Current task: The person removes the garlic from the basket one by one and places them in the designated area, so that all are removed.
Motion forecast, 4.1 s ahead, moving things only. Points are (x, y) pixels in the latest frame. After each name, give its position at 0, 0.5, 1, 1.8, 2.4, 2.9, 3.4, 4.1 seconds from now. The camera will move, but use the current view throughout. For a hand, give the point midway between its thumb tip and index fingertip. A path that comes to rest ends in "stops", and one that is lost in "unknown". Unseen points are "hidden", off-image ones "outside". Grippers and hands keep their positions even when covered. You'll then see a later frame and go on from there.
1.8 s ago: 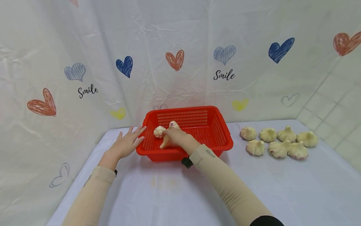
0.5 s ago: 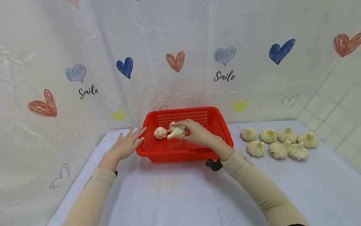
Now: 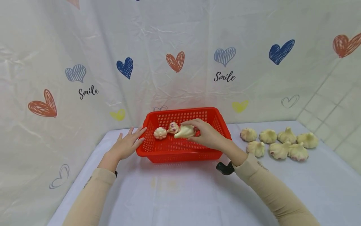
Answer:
white garlic bulb: (186, 131) (207, 123) (231, 118) (265, 118) (283, 120) (304, 122) (316, 128) (329, 141)
right hand: (190, 133) (211, 124) (236, 118) (271, 118) (290, 121) (311, 122) (320, 126) (338, 138)

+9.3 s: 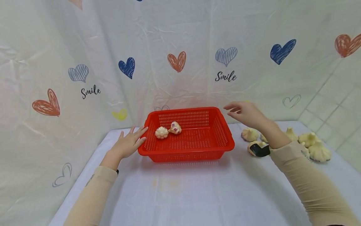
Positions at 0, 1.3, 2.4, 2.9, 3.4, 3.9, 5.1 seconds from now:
long-stemmed garlic bulb: (175, 128) (175, 128) (174, 128) (181, 130) (181, 129) (184, 123) (197, 122)
right hand: (231, 112) (189, 112) (178, 127) (185, 130) (185, 130) (188, 125) (204, 123)

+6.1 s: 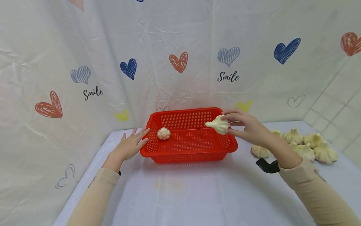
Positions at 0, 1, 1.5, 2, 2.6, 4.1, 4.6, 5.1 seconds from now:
long-stemmed garlic bulb: (219, 125) (243, 137) (256, 147) (263, 158) (264, 163) (265, 165) (262, 163) (262, 163)
right hand: (229, 127) (252, 138) (263, 148) (270, 158) (272, 162) (277, 163) (278, 161) (280, 152)

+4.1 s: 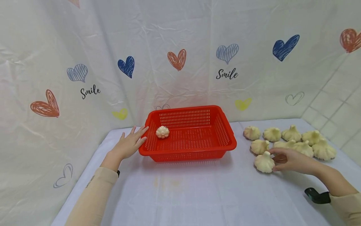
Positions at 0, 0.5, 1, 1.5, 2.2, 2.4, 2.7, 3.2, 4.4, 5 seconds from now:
right hand: (276, 161) (276, 159) (279, 150) (278, 132) (246, 112) (236, 110) (225, 107) (202, 107) (168, 127) (166, 133)

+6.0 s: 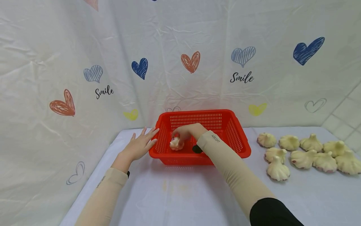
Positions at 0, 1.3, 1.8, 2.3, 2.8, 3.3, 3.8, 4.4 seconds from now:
purple-spotted garlic bulb: (177, 144) (183, 129) (191, 123) (203, 122) (220, 123) (236, 126) (250, 130) (272, 137)
right hand: (179, 144) (186, 130) (195, 125) (208, 124) (225, 125) (241, 127) (255, 133) (279, 139)

